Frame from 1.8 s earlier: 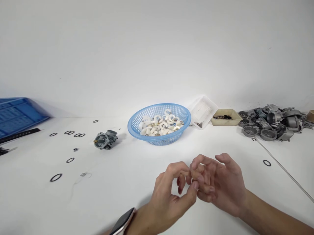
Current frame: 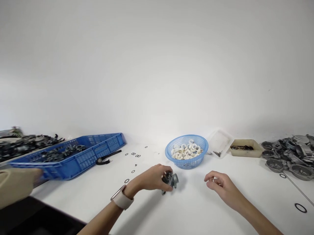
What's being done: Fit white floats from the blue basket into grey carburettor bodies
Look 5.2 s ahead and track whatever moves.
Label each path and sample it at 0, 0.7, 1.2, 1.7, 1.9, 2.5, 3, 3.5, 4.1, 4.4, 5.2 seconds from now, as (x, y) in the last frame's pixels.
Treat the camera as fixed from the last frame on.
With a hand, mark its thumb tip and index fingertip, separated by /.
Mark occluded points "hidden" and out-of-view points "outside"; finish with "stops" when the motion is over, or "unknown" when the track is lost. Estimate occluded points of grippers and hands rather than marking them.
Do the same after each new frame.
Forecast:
grey carburettor body: (170, 180) (199, 199) (199, 196) (201, 198) stops
white plastic float: hidden hidden hidden hidden hidden (194, 147) (185, 172) (193, 175) (193, 179) (194, 180) (196, 192)
left hand: (171, 189)/(172, 176) (209, 217)/(207, 190) (207, 213)/(206, 190) (207, 218)/(208, 188) (207, 217)/(209, 188) (203, 188)/(202, 181) (184, 165)/(193, 176) (191, 178)/(197, 173) (192, 186)/(197, 176) (191, 188)/(198, 178) (191, 200)/(201, 191)
right hand: (206, 182)/(205, 184) (212, 175)/(211, 175) (213, 198)/(203, 188) (205, 153)/(204, 152) (199, 147)/(198, 148) (194, 144)/(193, 145) (191, 167)/(185, 169) (200, 164)/(193, 160) (203, 187)/(203, 191) (203, 186)/(204, 190) (202, 185)/(206, 190)

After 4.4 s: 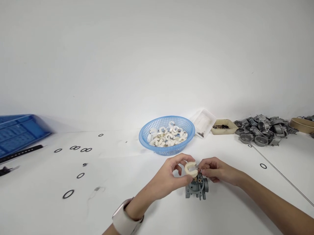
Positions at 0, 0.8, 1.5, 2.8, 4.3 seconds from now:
white plastic float: (191, 169) (194, 180) stops
left hand: (191, 178)/(195, 165) (190, 190)/(200, 178) (193, 191)/(199, 177) (195, 190)/(203, 182) (195, 191)/(194, 173)
right hand: (200, 172)/(199, 174) (200, 171)/(202, 174) (200, 170)/(201, 173) (200, 171)/(201, 174) (202, 185)/(195, 177)

